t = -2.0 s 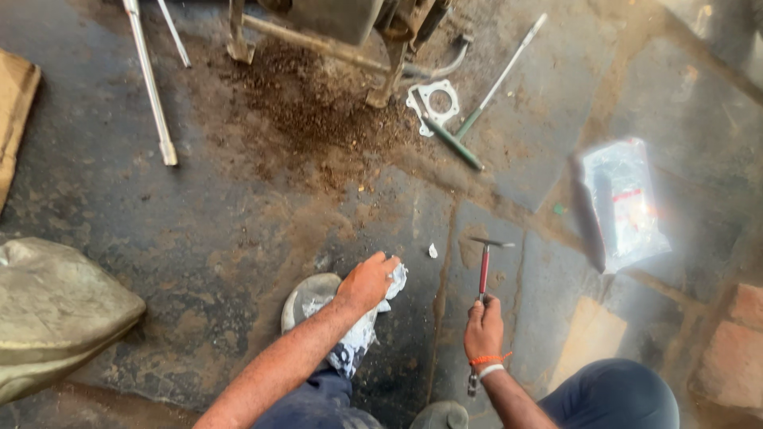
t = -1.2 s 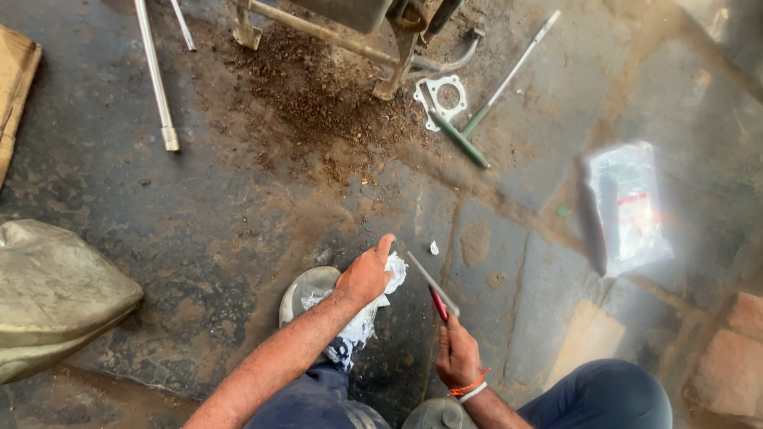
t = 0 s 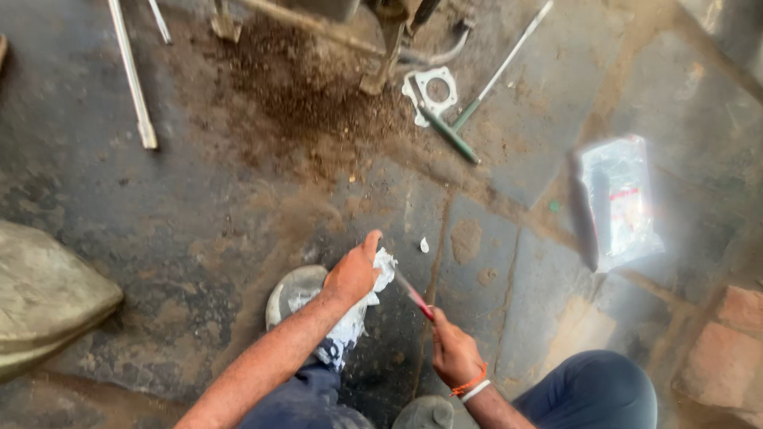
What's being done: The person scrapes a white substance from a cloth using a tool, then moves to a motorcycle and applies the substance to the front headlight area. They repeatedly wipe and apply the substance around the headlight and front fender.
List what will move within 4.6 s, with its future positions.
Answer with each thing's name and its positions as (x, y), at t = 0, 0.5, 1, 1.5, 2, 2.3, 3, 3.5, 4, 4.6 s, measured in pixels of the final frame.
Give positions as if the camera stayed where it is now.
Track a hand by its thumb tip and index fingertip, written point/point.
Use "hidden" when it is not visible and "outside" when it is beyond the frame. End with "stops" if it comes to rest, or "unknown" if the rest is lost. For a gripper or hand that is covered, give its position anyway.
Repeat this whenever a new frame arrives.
red T-handle socket wrench: (429, 315) (428, 309) (452, 328) (428, 322) (441, 322) (445, 315) (438, 321) (449, 321) (438, 322) (455, 322)
left hand: (380, 268)/(378, 231) (375, 261)/(373, 224) (374, 261)/(371, 225) (375, 264)/(373, 229) (382, 264)/(379, 230) (382, 267)/(376, 231) (384, 271)/(377, 237) (386, 274)/(379, 241) (384, 275)/(380, 241) (396, 265)/(391, 244)
right hand: (437, 330)/(435, 307) (435, 328)/(434, 305) (444, 324)/(445, 305) (435, 334)/(433, 308) (444, 330)/(439, 312) (443, 324)/(437, 309) (443, 336)/(434, 322) (443, 325)/(435, 313) (436, 327)/(428, 313) (451, 331)/(451, 326)

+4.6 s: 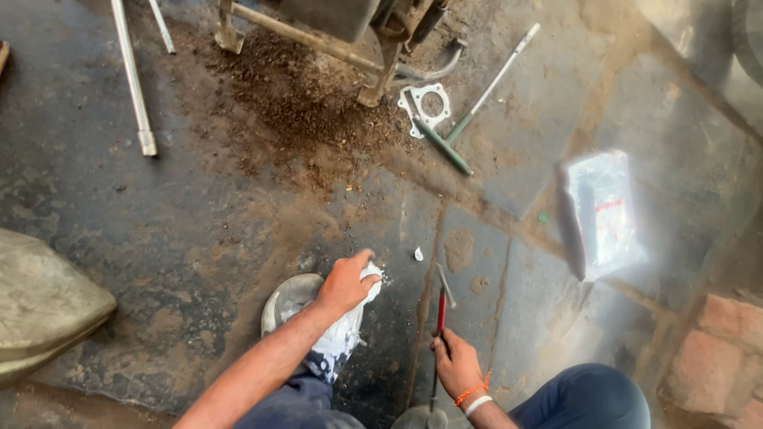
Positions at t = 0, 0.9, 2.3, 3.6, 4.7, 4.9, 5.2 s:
red T-handle socket wrench: (439, 334) (410, 264) stops
crumpled white cloth: (352, 316) (358, 336) (348, 305) (253, 297) hidden hidden hidden
small white lump: (418, 254) (418, 254) (418, 254) hidden (479, 325) outside hidden
left hand: (378, 277)/(371, 256) (382, 316)/(380, 317) (372, 284)/(365, 283) (261, 324)/(246, 284) unknown
right hand: (435, 340)/(435, 334) (401, 277)/(399, 276) (382, 260)/(371, 264) (431, 174)/(436, 167) (441, 276)/(430, 266) (400, 388)/(393, 371) outside

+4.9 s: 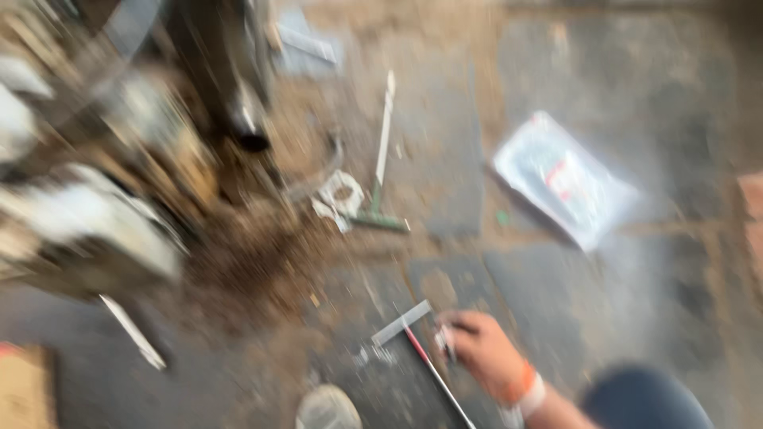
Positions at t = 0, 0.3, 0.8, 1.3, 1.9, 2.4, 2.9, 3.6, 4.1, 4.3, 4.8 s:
left hand: (136, 263)/(84, 240) (201, 386)/(170, 342) outside unknown
right hand: (446, 334)/(435, 325) outside outside outside outside unknown

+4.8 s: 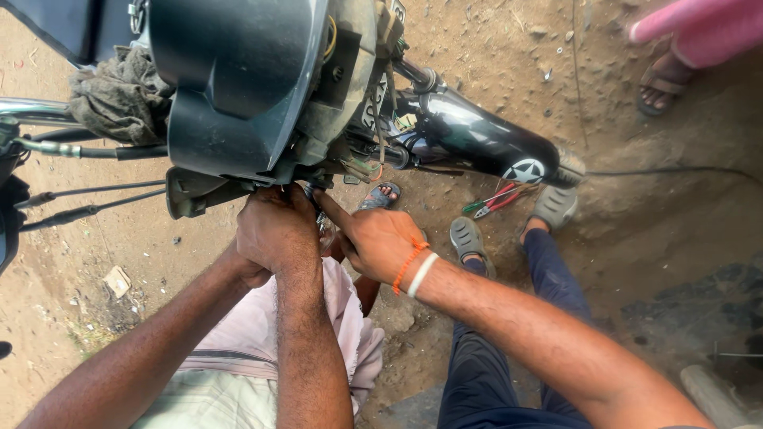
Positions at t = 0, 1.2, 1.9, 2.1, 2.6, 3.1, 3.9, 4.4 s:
left hand: (304, 189)/(299, 199) (308, 208)/(303, 170) (320, 229)/(303, 192) (325, 225)/(306, 187) (328, 227)/(297, 179) (323, 217)/(297, 168) (312, 210)/(293, 161) (462, 246)/(459, 225)
right hand: (343, 246)/(322, 193) (350, 198)/(316, 153) (348, 211)/(313, 158) (340, 204)/(309, 147) (348, 197)/(313, 146) (350, 201)/(319, 148) (477, 268)/(473, 228) (471, 262)/(467, 242)

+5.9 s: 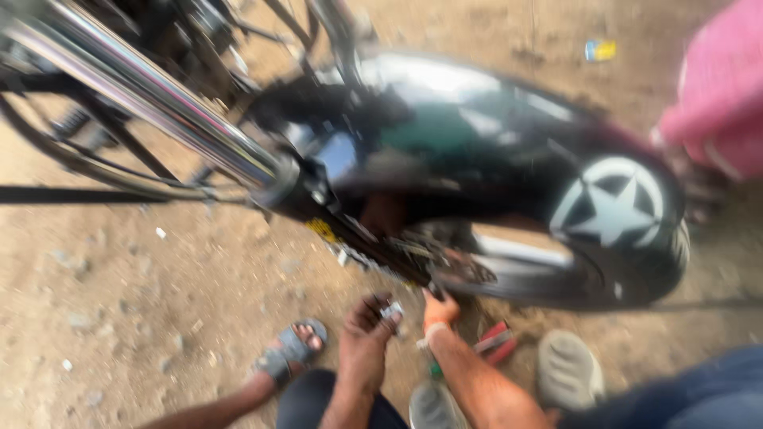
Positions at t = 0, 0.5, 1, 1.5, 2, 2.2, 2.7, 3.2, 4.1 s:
small white lump: (391, 312) (395, 317) (402, 309) (398, 300) (388, 277) (147, 209) hidden hidden hidden
green-handled screwdriver: (436, 369) hidden hidden hidden hidden (360, 234) hidden hidden hidden
left hand: (397, 320)/(389, 301) (398, 318)/(405, 307) (406, 337)/(405, 317) (395, 352)/(395, 338) (225, 306)/(244, 302) outside outside outside unknown
right hand: (424, 284)/(435, 281) (420, 288)/(431, 282) (407, 313)/(401, 296) (409, 336)/(398, 324) (396, 295)/(382, 265) (216, 229)/(179, 153) unknown

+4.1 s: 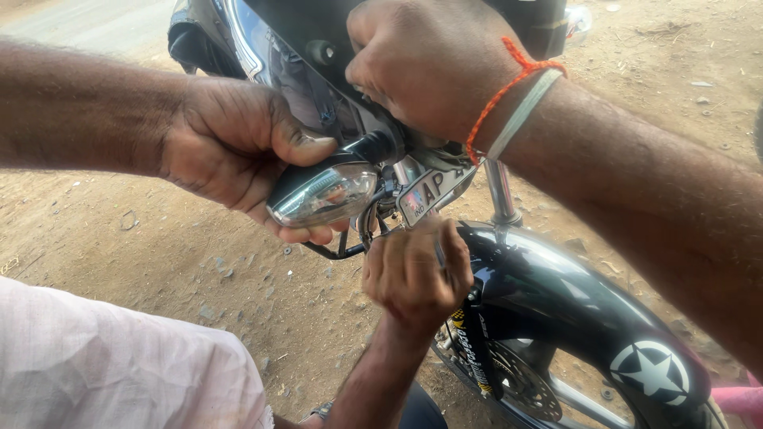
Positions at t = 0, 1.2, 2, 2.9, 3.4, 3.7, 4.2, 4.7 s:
left hand: (445, 210)/(430, 207) (328, 160)/(311, 155) (342, 142)/(319, 159) (346, 145)/(338, 193) (292, 141)/(277, 150) (291, 81)/(284, 69) (406, 244)/(405, 205) (404, 288)/(403, 252)
right hand: (380, 75)/(374, 72) (332, 67)/(348, 70) (342, 70)/(355, 73) (368, 70)/(372, 69) (365, 83)/(370, 75) (378, 82)/(386, 74) (386, 80)/(389, 67) (413, 99)/(408, 85)

